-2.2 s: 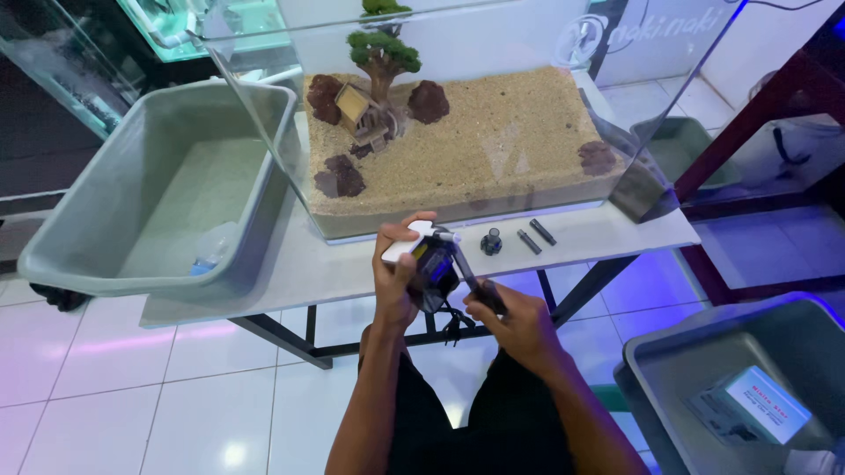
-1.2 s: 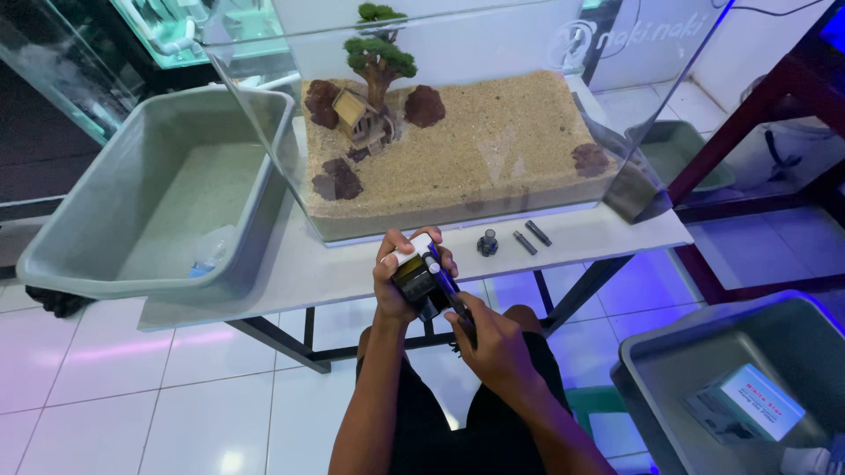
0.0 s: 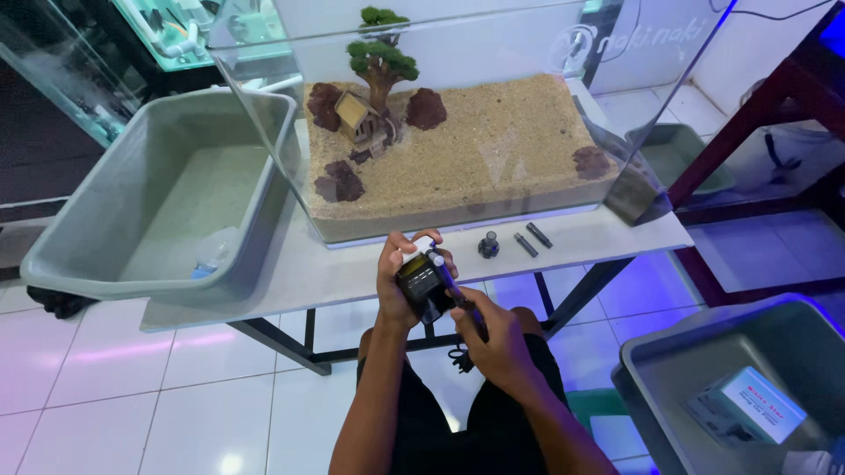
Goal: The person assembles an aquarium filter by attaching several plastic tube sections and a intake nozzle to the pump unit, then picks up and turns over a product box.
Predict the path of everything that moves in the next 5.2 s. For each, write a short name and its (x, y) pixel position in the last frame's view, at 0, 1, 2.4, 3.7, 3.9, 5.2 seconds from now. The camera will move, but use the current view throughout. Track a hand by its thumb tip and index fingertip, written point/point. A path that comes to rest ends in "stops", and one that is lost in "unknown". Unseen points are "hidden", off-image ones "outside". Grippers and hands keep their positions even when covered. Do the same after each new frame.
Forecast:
aquarium filter pump with white lid: (422, 281) (450, 269) (418, 259) (429, 256) (427, 257) (421, 258)
left hand: (400, 253)/(411, 254) (466, 275)/(445, 242) (428, 253)/(408, 229) (443, 254)/(423, 225) (442, 256)/(423, 226) (435, 252)/(418, 225)
right hand: (455, 312)/(449, 292) (484, 299)/(485, 280) (498, 246)/(504, 233) (498, 237)/(494, 252) (497, 239)/(491, 252) (500, 242)/(494, 230)

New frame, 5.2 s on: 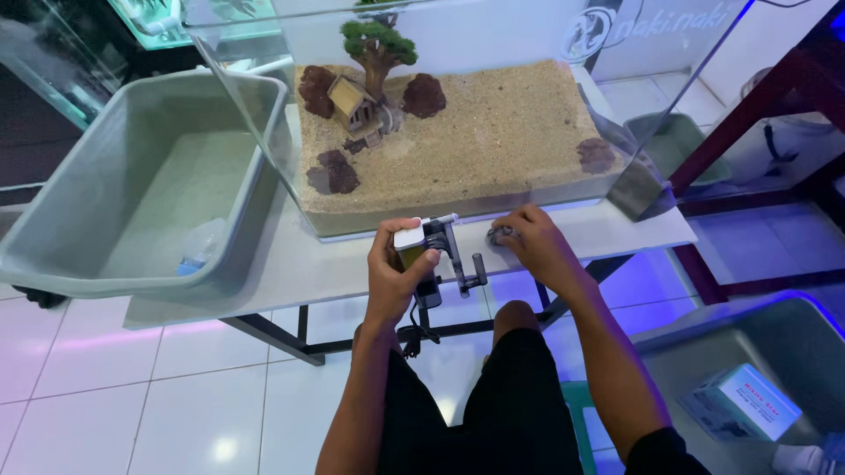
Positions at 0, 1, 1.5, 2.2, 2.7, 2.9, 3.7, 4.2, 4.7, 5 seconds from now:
aquarium filter pump with white lid: (421, 256) (435, 253) (422, 250) (393, 253) (375, 259) (374, 269) (374, 300) (382, 305) (387, 308) (389, 313)
longer gray plastic tube: (542, 229) (542, 229) (553, 229) (489, 282) (469, 279) (464, 281) (461, 303) stops
left hand: (436, 251)/(418, 221) (452, 253)/(432, 222) (436, 247)/(417, 220) (381, 234)/(366, 217) (363, 245)/(349, 227) (364, 259)/(344, 238) (353, 289)/(338, 273) (363, 301)/(348, 282) (370, 308)/(348, 288) (373, 315)/(351, 294)
right hand: (501, 237)/(495, 225) (554, 236)/(556, 229) (555, 245)/(562, 234) (479, 286)/(472, 271) (458, 278)/(450, 262) (464, 281)/(445, 269) (458, 300)/(447, 279) (455, 304)/(444, 282) (445, 297)/(443, 290) (449, 299)/(447, 297)

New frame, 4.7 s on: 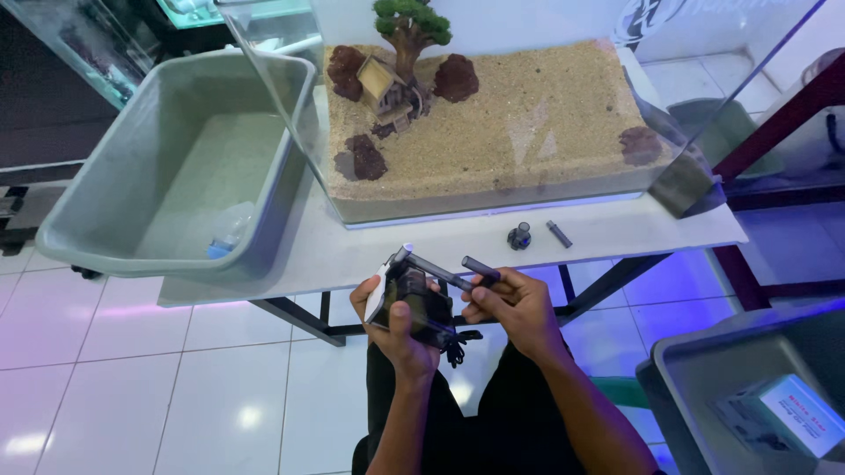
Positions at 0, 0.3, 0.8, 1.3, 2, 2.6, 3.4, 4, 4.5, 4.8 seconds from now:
aquarium filter pump with white lid: (415, 302) (416, 307) (424, 305) (429, 293) (444, 283) (438, 272) (416, 295) (408, 309) (414, 311) (412, 316)
longer gray plastic tube: (487, 294) (488, 298) (498, 297) (522, 295) (528, 288) (525, 275) (507, 285) (501, 294) (502, 301) (497, 307)
shorter gray plastic tube: (558, 234) (558, 234) (558, 234) (558, 234) (558, 234) (552, 236) (549, 295) (542, 303) (536, 309) (528, 316)
left hand: (398, 302)/(376, 280) (400, 309)/(378, 286) (407, 306)/(387, 281) (405, 289)/(389, 268) (423, 270)/(408, 260) (412, 258)/(401, 249) (384, 282)/(382, 274) (376, 300)/(369, 290) (382, 302)/(373, 290) (378, 312)/(374, 294)
right hand: (473, 292)/(471, 284) (477, 294)/(475, 292) (490, 293)/(486, 292) (559, 275)/(486, 267) (561, 247)/(527, 250) (551, 238)/(555, 228) (530, 301)/(534, 286) (525, 307)/(523, 290) (515, 310)/(498, 291) (500, 317)/(499, 304)

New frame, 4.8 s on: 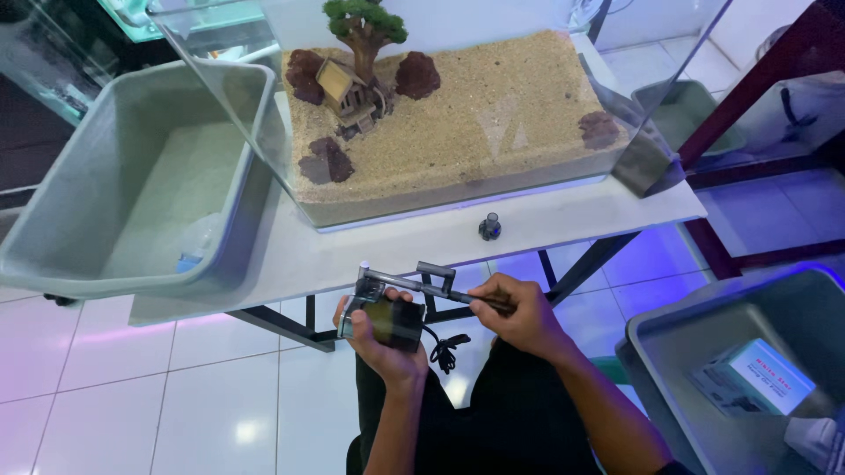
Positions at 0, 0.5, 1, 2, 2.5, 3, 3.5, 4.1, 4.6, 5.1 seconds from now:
aquarium filter pump with white lid: (387, 315) (389, 320) (387, 335) (387, 332) (369, 314) (372, 312) (390, 313) (389, 316) (388, 307) (387, 294)
longer gray plastic tube: (471, 300) (477, 307) (483, 320) (484, 315) (461, 285) (463, 288) (482, 292) (481, 299) (481, 293) (475, 296)
shorter gray plastic tube: (502, 306) (506, 316) (510, 328) (517, 323) (503, 289) (505, 294) (513, 300) (505, 306) (504, 303) (508, 315)
left hand: (352, 314)/(348, 296) (356, 318)/(351, 298) (359, 344)/(344, 320) (359, 340)/(345, 319) (328, 325)/(329, 294) (334, 318)/(332, 288) (357, 318)/(341, 294) (359, 319)/(343, 296) (356, 309)/(343, 285) (361, 281)/(351, 268)
right hand: (475, 309)/(474, 296) (482, 316)/(481, 305) (477, 326)/(475, 314) (481, 329)/(470, 298) (503, 296)/(504, 280) (502, 301)/(504, 288) (479, 303)/(467, 283) (483, 302)/(479, 295) (479, 302)/(476, 289) (505, 236)/(511, 204)

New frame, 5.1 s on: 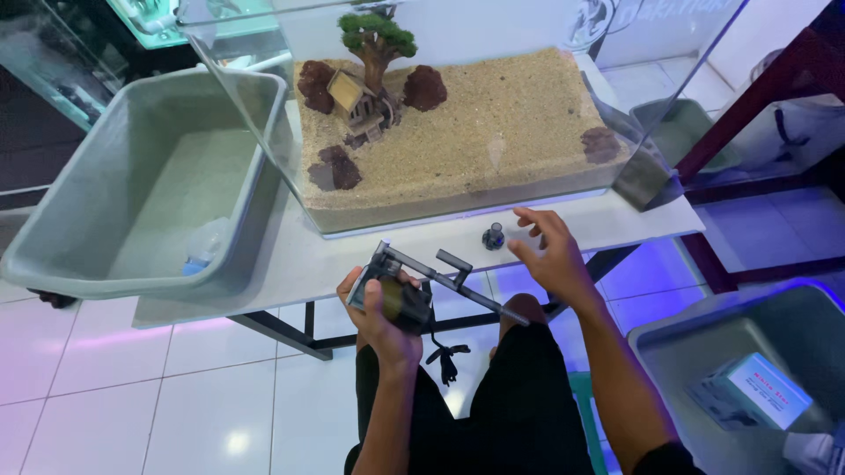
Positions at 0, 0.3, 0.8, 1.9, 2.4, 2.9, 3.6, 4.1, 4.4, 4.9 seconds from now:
aquarium filter pump with white lid: (395, 296) (404, 277) (418, 263) (419, 264) (420, 273) (421, 276) (437, 279) (454, 284) (455, 285) (446, 297)
longer gray plastic tube: (481, 300) (482, 308) (468, 331) (462, 320) (446, 314) (455, 314) hidden hidden hidden hidden
shorter gray plastic tube: (515, 317) (506, 333) (475, 356) (463, 338) (445, 325) (455, 325) hidden hidden hidden hidden
round dark intake nozzle: (492, 237) (493, 238) (506, 241) (480, 273) (470, 271) (478, 273) (487, 275) (496, 292) (507, 293) (500, 309)
left hand: (369, 282)/(359, 270) (399, 260)/(384, 248) (430, 260)/(413, 235) (441, 281)/(418, 240) (449, 297)/(423, 259) (451, 304)/(424, 262) (469, 314)/(440, 268) (478, 337)/(427, 240) (481, 340)/(424, 232) (467, 356)/(438, 272)
right hand: (510, 242)/(516, 211) (491, 243)/(495, 227) (509, 251)/(498, 235) (491, 292)/(477, 260) (554, 261)/(535, 283) (537, 269)/(513, 291) (477, 331)/(499, 236) (481, 316)/(475, 245) (477, 310)/(473, 249) (468, 321)/(462, 259)

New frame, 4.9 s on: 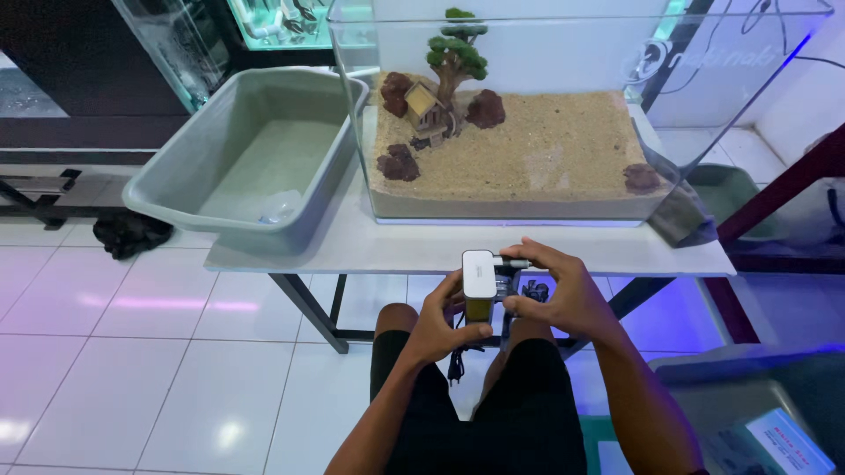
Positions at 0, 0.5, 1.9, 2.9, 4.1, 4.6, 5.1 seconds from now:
aquarium filter pump with white lid: (485, 282) (465, 247) outside outside outside outside outside
longer gray plastic tube: hidden (493, 287) outside outside hidden hidden hidden
shorter gray plastic tube: hidden (492, 304) outside outside hidden hidden hidden
round dark intake nozzle: (535, 292) (519, 253) outside hidden hidden hidden hidden
left hand: (496, 337)/(479, 263) (474, 287)/(465, 232) outside outside outside (347, 14)/outside (349, 22)/outside
right hand: (502, 304)/(504, 251) (487, 268)/(485, 216) outside outside outside outside outside

